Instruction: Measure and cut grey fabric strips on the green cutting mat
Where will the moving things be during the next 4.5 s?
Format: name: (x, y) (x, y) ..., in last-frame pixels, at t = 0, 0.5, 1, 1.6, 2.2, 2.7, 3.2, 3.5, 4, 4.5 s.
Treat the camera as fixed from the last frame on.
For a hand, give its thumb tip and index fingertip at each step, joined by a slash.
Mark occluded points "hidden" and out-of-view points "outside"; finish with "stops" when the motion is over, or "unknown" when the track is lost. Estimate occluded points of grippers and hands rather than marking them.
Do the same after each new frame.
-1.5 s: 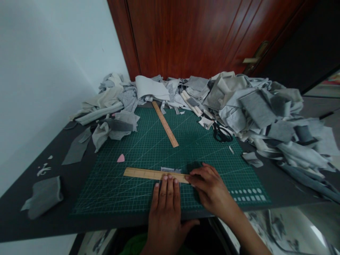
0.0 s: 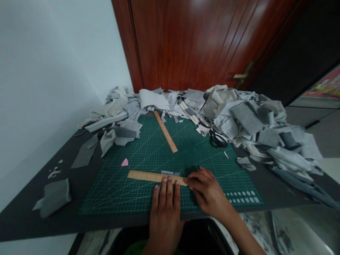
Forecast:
wooden ruler: (168, 179) (173, 183) (168, 179) (171, 184) (168, 180) (170, 180) (171, 182) (170, 181) (191, 145) (196, 148)
pink tailor's chalk: (125, 163) (125, 163) (125, 163) (147, 161) hidden hidden (191, 163) stops
grey fabric strip: (171, 174) (171, 174) (171, 174) (171, 174) (171, 174) (171, 174) (171, 174) (171, 174) (163, 176) (159, 168)
left hand: (185, 209)/(178, 182) (180, 201)/(178, 184) (186, 202)/(179, 183) (192, 216)/(178, 182) (192, 216)/(178, 183) (185, 211)/(177, 182) (190, 211)/(178, 181) (193, 219)/(184, 187) (179, 203)/(177, 182) (158, 186)/(176, 175)
right hand: (193, 188)/(182, 181) (156, 234)/(145, 234) (122, 213)/(105, 215) (145, 160)/(145, 165) (163, 174)/(162, 177) (168, 173)/(169, 176) (191, 162)/(187, 160) (192, 182)/(188, 175) (205, 154)/(202, 154) (214, 145)/(214, 143)

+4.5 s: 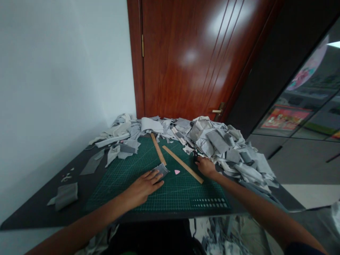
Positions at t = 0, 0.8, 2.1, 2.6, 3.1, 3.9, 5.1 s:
grey fabric strip: (151, 178) (137, 184) (139, 185) (138, 189) stops
black scissors: (196, 155) hidden (201, 162) (192, 238) (189, 244) (179, 236) (177, 238)
left hand: (149, 193)/(164, 185) (168, 199)/(167, 179) (170, 215)/(172, 187) (171, 225)/(171, 191) (171, 209)/(172, 194) (169, 203)/(172, 193) (169, 205)/(172, 195)

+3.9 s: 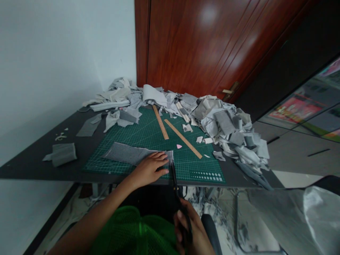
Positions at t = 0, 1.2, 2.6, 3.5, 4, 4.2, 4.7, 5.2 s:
black scissors: (178, 198) (176, 200) (175, 198) (176, 193) (175, 187) stops
left hand: (168, 171)/(171, 163) (168, 173)/(171, 165) (168, 173)/(171, 165) (167, 161)/(173, 159) (168, 162)/(173, 157) stops
right hand: (179, 211)/(177, 201) (174, 209)/(174, 200) (175, 210)/(175, 201) (179, 205)/(178, 199) (174, 195)/(175, 190) stops

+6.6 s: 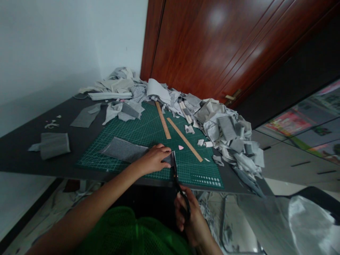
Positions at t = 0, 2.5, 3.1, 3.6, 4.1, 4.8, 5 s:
wooden ruler: (185, 139) (185, 139) (185, 139) (185, 139) (183, 136) (162, 150) (163, 156)
grey fabric strip: (138, 153) (163, 163) (181, 161) (178, 168) (167, 167) (165, 173) (166, 172)
black scissors: (177, 186) (182, 205) (206, 182) (210, 157) stops
left hand: (169, 166)/(172, 158) (164, 165)/(166, 159) (171, 171)/(170, 170) (172, 179)/(177, 166) (168, 174)/(174, 164) (169, 175)/(170, 168) (169, 175)/(170, 172)
right hand: (179, 193)/(178, 188) (191, 221)/(182, 211) (207, 188)/(207, 183) (213, 167)/(210, 158) (191, 152)/(193, 153) (188, 158)/(183, 158) (185, 163)/(180, 161)

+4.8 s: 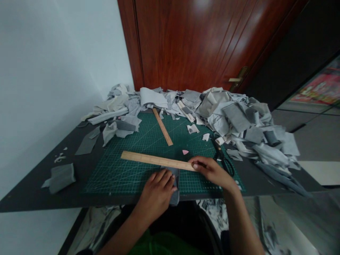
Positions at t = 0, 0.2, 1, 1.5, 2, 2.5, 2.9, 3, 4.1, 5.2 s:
wooden ruler: (161, 162) (166, 166) (165, 167) (166, 165) (167, 168) (168, 166) (169, 166) (168, 165) stops
pink tailor's chalk: (185, 152) (185, 152) (185, 152) (185, 152) (185, 152) (185, 152) (185, 152) (185, 152) (185, 151) (176, 152)
left hand: (175, 187)/(176, 179) (175, 188)/(176, 183) (175, 190)/(178, 179) (186, 203)/(178, 173) (188, 204)/(177, 174) (183, 201)/(176, 172) (183, 200)/(176, 173) (183, 199)/(177, 173) (177, 190)/(177, 174) (177, 190)/(177, 175)
right hand: (193, 165)/(188, 165) (192, 169)/(187, 168) (192, 168)/(186, 173) (192, 172)/(181, 172) (191, 171)/(180, 172) (191, 171)/(179, 172) (190, 171)/(178, 171) (189, 171)/(178, 171) (182, 155)/(183, 153) (176, 154)/(174, 155)

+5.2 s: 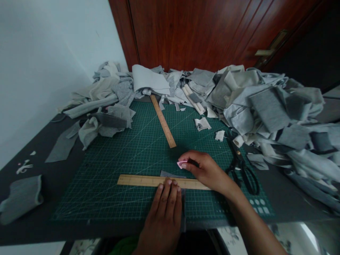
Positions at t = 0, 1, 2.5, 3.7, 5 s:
wooden ruler: (168, 183) (168, 183) (166, 184) (170, 168) (211, 146)
pink tailor's chalk: (182, 164) (176, 175) (171, 180) (206, 163) (206, 163)
grey fabric strip: (177, 198) (178, 199) (177, 196) (173, 194) (172, 190)
black scissors: (239, 160) (239, 160) (239, 160) (239, 160) (252, 187)
left hand: (181, 212)/(181, 190) (182, 212)/(181, 190) (182, 214)/(180, 184) (199, 242)/(189, 199) (158, 173)/(151, 161)
right hand: (181, 164)/(178, 167) (175, 175)/(170, 177) (174, 180)/(172, 182) (203, 173)/(204, 178) (243, 210)/(251, 208)

